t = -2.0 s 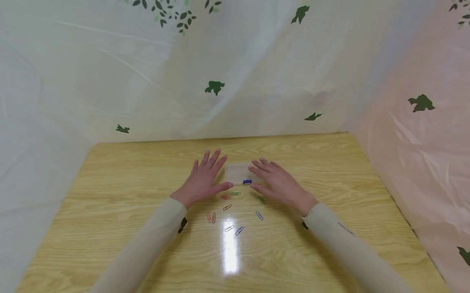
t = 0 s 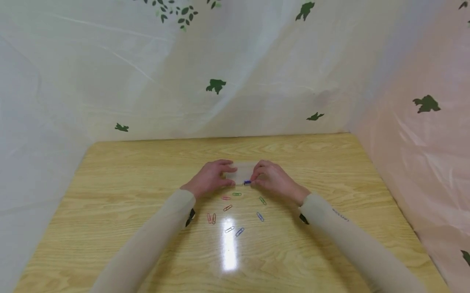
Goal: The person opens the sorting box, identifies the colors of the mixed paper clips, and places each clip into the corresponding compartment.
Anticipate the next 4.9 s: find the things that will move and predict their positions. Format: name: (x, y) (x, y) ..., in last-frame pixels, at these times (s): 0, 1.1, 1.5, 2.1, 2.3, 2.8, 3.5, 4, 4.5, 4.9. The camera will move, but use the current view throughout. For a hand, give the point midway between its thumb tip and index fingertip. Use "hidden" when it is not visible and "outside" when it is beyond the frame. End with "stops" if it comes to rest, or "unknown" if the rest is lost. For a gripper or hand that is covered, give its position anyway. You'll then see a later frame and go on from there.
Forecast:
left hand: (237, 177) (237, 177) (237, 176) (237, 177) (238, 176) (234, 174) (230, 171) (227, 169) (229, 177) (230, 177)
right hand: (253, 183) (253, 183) (253, 189) (259, 176) (260, 177) (261, 174) (265, 158) (268, 149) stops

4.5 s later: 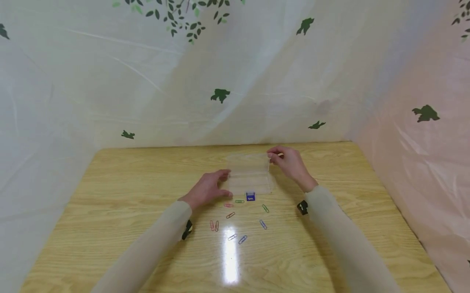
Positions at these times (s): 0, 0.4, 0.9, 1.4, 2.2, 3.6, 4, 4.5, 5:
green paper clip: (266, 209) (266, 209) (266, 209) (266, 209) (266, 209) (265, 208) (265, 209) (265, 209) (268, 194)
right hand: (269, 154) (269, 154) (269, 152) (273, 152) (269, 184) (265, 208) (267, 210) (266, 210) (269, 195)

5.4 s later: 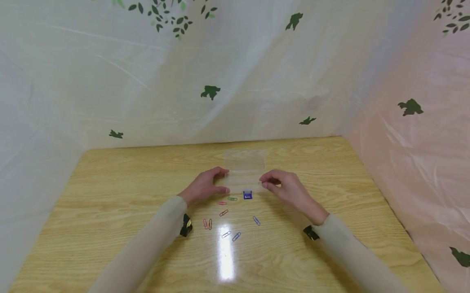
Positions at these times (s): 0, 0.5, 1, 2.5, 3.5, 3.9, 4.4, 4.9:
right hand: (263, 184) (259, 181) (258, 182) (260, 191) (258, 208) (258, 211) (257, 217) (257, 223)

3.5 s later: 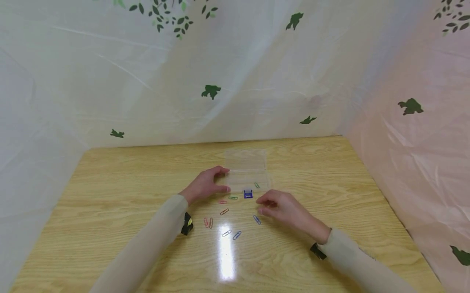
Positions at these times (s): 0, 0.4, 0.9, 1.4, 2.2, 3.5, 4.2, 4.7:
blue paper clip: (257, 220) (257, 220) (257, 220) (258, 222) (256, 223) (255, 219) (257, 203) (260, 185)
right hand: (259, 207) (258, 211) (257, 216) (258, 223) (256, 220) (256, 220) (258, 203) (263, 185)

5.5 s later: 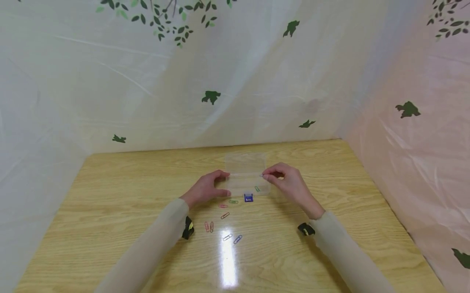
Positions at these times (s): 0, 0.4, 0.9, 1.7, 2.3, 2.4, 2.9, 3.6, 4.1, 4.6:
right hand: (265, 176) (266, 175) (265, 175) (264, 178) (264, 177) (266, 176) (270, 179) (252, 204) (239, 224) (235, 233)

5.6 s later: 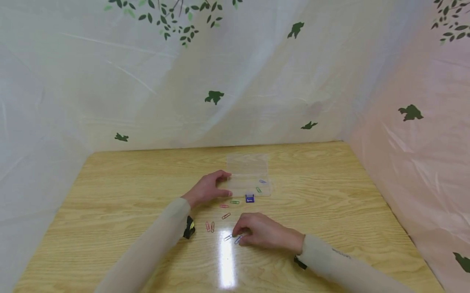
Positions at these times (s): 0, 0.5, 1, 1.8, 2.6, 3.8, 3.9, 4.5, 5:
blue paper clip: (239, 239) (237, 240) (238, 236) (247, 222) (254, 201) (263, 176) stops
right hand: (237, 240) (238, 241) (239, 235) (248, 221) (255, 201) (266, 176) stops

